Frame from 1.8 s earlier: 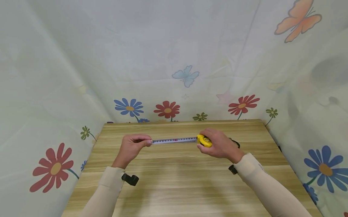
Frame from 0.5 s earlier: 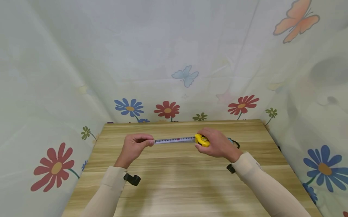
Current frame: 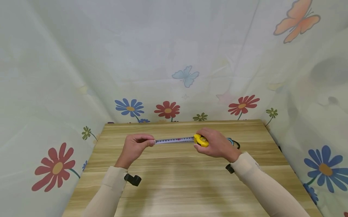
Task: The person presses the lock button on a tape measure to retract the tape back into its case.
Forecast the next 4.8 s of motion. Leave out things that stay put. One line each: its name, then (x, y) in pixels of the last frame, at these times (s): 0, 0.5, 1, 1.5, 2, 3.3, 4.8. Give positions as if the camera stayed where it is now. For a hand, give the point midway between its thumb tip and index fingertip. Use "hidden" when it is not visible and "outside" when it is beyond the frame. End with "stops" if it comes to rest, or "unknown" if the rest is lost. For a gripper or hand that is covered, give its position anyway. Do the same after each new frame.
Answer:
left hand: (152, 140) (153, 140) (153, 140) (154, 140) (155, 140) (157, 141) (160, 141)

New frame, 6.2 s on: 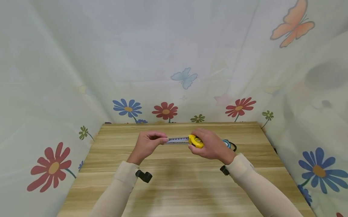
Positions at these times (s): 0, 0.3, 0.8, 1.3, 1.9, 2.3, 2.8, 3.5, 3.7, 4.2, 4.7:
yellow tape measure: (196, 141) (196, 142) (196, 142) (195, 143) (194, 143) (193, 143) (192, 143) (190, 143) stops
left hand: (164, 137) (166, 138) (167, 138) (168, 138) (168, 139) (169, 139) (170, 139) (171, 139) stops
right hand: (186, 142) (186, 142) (185, 143) (185, 144) (183, 144) (183, 144) (182, 144) (181, 144) stops

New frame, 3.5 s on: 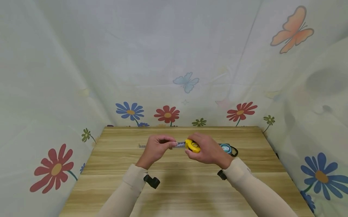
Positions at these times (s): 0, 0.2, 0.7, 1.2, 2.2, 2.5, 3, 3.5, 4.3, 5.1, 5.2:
yellow tape measure: (192, 146) (193, 146) (192, 147) (191, 147) (189, 147) (188, 149) (186, 149) (180, 156) (167, 176) (158, 179) (157, 179)
left hand: (174, 141) (174, 141) (175, 142) (175, 141) (178, 141) (177, 140) (180, 145) (176, 151) (164, 170) (157, 175) (156, 175)
right hand: (183, 147) (182, 147) (182, 148) (181, 147) (179, 148) (178, 150) (176, 150) (170, 156) (159, 175) (152, 179) (152, 179)

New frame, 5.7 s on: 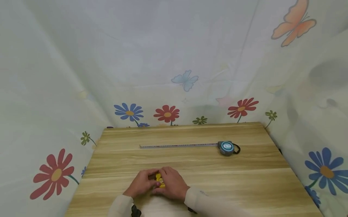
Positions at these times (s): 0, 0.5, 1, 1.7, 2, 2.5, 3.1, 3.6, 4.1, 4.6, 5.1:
blue and gray tape measure: (226, 148) (226, 148) (226, 148) (225, 148) (224, 148) (222, 147) (222, 148) (225, 144) (228, 140) (233, 138) (233, 138)
left hand: (158, 174) (155, 159) (147, 149) (141, 146) (141, 146) (141, 145) (141, 146) (141, 143) (139, 138) (137, 134) (133, 133)
right hand: (153, 179) (169, 162) (188, 147) (209, 141) (213, 142) (213, 143) (213, 147) (216, 142) (220, 139) (223, 137) (223, 136)

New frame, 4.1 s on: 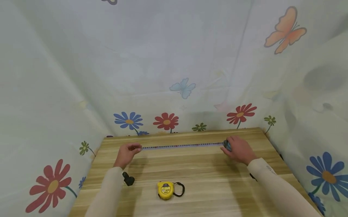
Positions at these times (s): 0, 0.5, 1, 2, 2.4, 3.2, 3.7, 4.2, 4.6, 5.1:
blue and gray tape measure: (228, 145) (232, 144) (232, 144) (234, 140) stops
left hand: (139, 146) (136, 142) (132, 141) (129, 140) (129, 140) (128, 140) (129, 140) (131, 140) stops
right hand: (219, 145) (223, 142) (222, 142) (225, 138) stops

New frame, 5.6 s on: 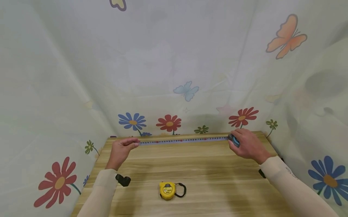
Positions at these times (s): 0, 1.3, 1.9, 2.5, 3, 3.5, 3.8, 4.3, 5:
left hand: (137, 140) (137, 139) (139, 140) (140, 140) (140, 140) (140, 139) (142, 138) (144, 137) (145, 137)

